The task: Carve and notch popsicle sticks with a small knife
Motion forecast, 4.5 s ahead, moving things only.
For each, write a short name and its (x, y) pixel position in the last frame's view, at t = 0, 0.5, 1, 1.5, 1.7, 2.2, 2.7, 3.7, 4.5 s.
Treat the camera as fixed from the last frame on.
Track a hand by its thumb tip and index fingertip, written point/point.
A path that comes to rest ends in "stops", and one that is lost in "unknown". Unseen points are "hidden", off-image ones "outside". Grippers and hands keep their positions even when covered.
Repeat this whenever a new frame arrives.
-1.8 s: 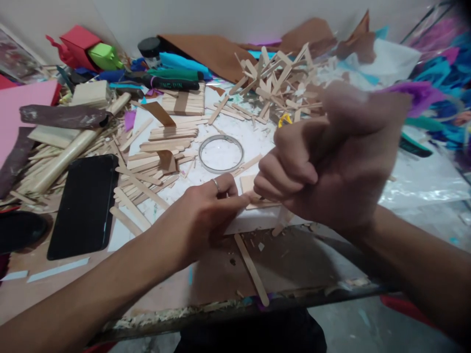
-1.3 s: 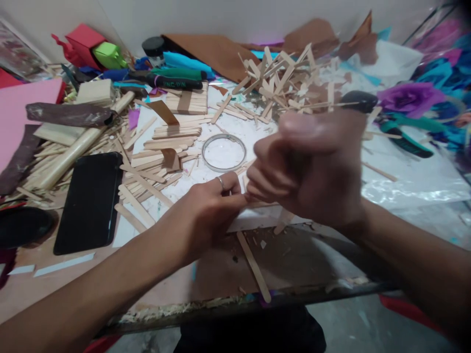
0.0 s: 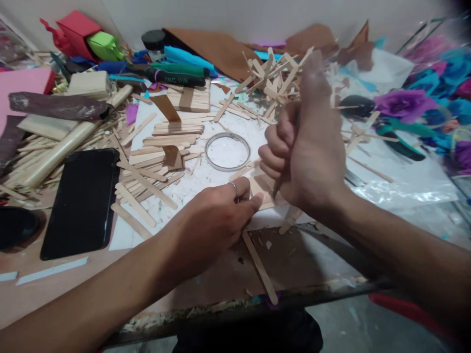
small carving knife with round wooden handle: (288, 157) (285, 155) (312, 133) (333, 129) (325, 145) (339, 151) (315, 171) (305, 180) (298, 154)
notched popsicle stick: (265, 206) (263, 207) (268, 204) (267, 204) (269, 204) (267, 204) (261, 200) (256, 200) (245, 166)
left hand: (251, 211)/(255, 218) (250, 212)/(254, 219) (255, 209)/(255, 214) (253, 206)/(254, 213) (247, 213)/(253, 218) (249, 217)/(254, 222) (256, 219)/(255, 220) (255, 218)/(256, 214) (249, 167)/(241, 170)
right hand: (321, 7)/(299, 139) (292, 52)/(296, 140) outside/(316, 153) unknown

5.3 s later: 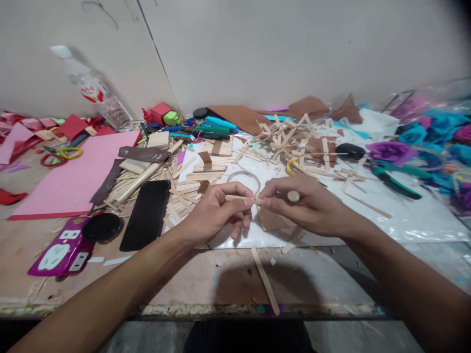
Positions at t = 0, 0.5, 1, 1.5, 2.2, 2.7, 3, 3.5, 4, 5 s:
small carving knife with round wooden handle: (292, 197) (300, 202) (305, 197) (305, 197) (301, 205) (300, 214) (297, 209) (294, 208) (296, 208) (288, 205)
left hand: (257, 201)/(252, 205) (257, 208)/(249, 212) (251, 208)/(250, 208) (248, 207)/(251, 207) (245, 207)/(246, 208) (243, 200)/(245, 204) (247, 202)/(246, 206) (247, 198)/(247, 200) (251, 199)/(249, 201) (256, 195)/(248, 198)
right hand: (260, 208)/(262, 212) (262, 213)/(265, 218) (261, 207)/(266, 215) (257, 206)/(264, 217) (258, 205)/(259, 215) (263, 206)/(251, 209) (264, 205)/(254, 207) (255, 209)/(257, 195) (255, 208)/(256, 202) (254, 205)/(256, 205)

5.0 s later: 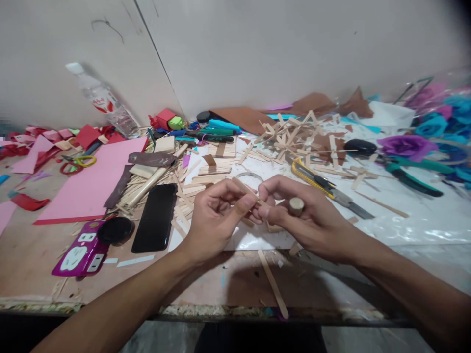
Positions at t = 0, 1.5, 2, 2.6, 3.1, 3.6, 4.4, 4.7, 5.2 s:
small carving knife with round wooden handle: (294, 207) (296, 206) (306, 209) (320, 195) (299, 200) hidden hidden hidden hidden
notched popsicle stick: (253, 195) (252, 191) (252, 195) (262, 192) (261, 195) (224, 172) (232, 174) (234, 177) (247, 194)
second popsicle stick: hidden hidden hidden hidden hidden (257, 202) (256, 200) (258, 168) (257, 181)
left hand: (260, 198)/(253, 201) (265, 217)/(262, 216) (253, 207)/(254, 204) (251, 202)/(250, 188) (260, 204)/(261, 204) (233, 171)/(226, 179) (232, 174)/(226, 177) (240, 181)/(233, 181) (263, 194)/(249, 193)
right hand: (258, 208)/(260, 208) (260, 203)/(259, 199) (257, 205)/(251, 200) (271, 191)/(266, 191) (265, 197)/(263, 192) (270, 188)/(265, 176) (257, 204)/(257, 206) (265, 175)/(262, 176) (266, 189)/(252, 181)

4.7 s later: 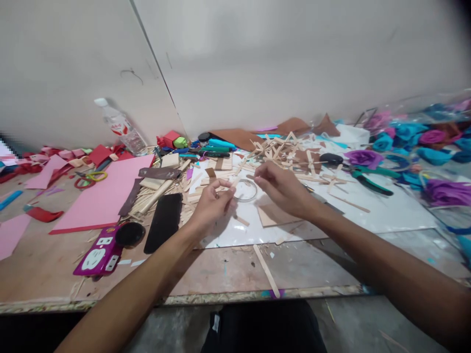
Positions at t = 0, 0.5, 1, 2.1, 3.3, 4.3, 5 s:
small carving knife with round wooden handle: hidden hidden hidden (267, 188) (298, 176) (280, 190) (288, 183)
notched popsicle stick: (232, 185) (242, 198) (246, 199) (268, 222) (271, 215) (263, 214) (265, 215)
second popsicle stick: (250, 177) (250, 187) (246, 197) hidden hidden hidden hidden
left hand: (237, 188)/(232, 189) (254, 196)/(245, 197) (250, 201)/(245, 205) (263, 215)/(261, 222) (258, 223)/(265, 218) (259, 221)/(266, 225) (255, 221)/(258, 229)
right hand: (255, 182)/(254, 183) (257, 193)/(246, 187) (251, 200)/(245, 204) (269, 189)/(270, 191) (302, 140)/(302, 185) (271, 164)/(283, 197) (296, 154)/(288, 193)

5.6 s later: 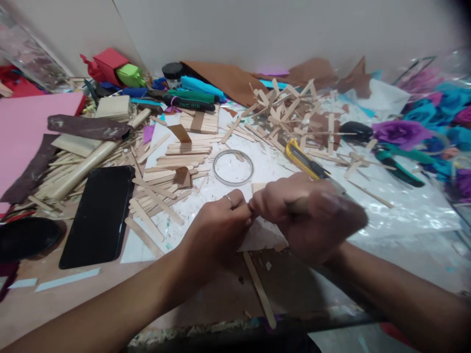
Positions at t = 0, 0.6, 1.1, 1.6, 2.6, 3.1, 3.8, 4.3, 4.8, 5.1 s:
small carving knife with round wooden handle: (296, 206) (337, 149) (255, 153) stops
notched popsicle stick: (252, 208) (267, 205) (237, 177) (219, 142) (161, 111) (182, 134) (182, 134) (144, 119) (141, 117) (120, 106)
left hand: (247, 222)/(250, 226) (255, 212)/(263, 212) (243, 185)/(233, 183) (216, 153)/(211, 155) (171, 122)/(157, 116) (191, 140)/(180, 132) (190, 145)/(175, 132) (150, 120)/(136, 110) (146, 123)/(130, 110) (128, 117)/(106, 106)
right hand: (311, 183)/(294, 227) (441, 75)/(337, 157) (307, 245)/(302, 245) (282, 198)/(277, 205) (290, 150)/(282, 135) (250, 199)/(234, 198) (306, 141)/(309, 104) (278, 173)/(265, 163) (321, 131)/(312, 125) (282, 171)/(278, 162)

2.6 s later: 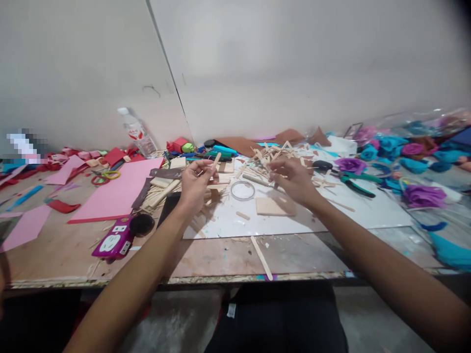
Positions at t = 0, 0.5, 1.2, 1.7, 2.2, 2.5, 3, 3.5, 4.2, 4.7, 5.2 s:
notched popsicle stick: (215, 163) (221, 171) (221, 171) (205, 166) (204, 165) (196, 162) (185, 160) (190, 159) (213, 167) (218, 170) (234, 176)
left hand: (219, 166)/(212, 165) (225, 172)/(220, 170) (224, 175)/(217, 170) (208, 166)/(202, 163) (205, 168)/(199, 163) (199, 166)/(190, 163) (186, 156)/(184, 156) (192, 164)/(188, 162) (214, 171)/(211, 165) (220, 174)/(216, 167) (234, 186)/(230, 181)
right hand: (270, 175)/(266, 169) (254, 203)/(245, 202) (279, 171)/(276, 155) (270, 189)/(262, 185) (289, 166)/(286, 164) (270, 187)/(268, 183) (289, 171)/(287, 170) (290, 189)/(290, 182) (291, 174)/(286, 170) (278, 180)/(275, 181) (273, 187)/(273, 191)

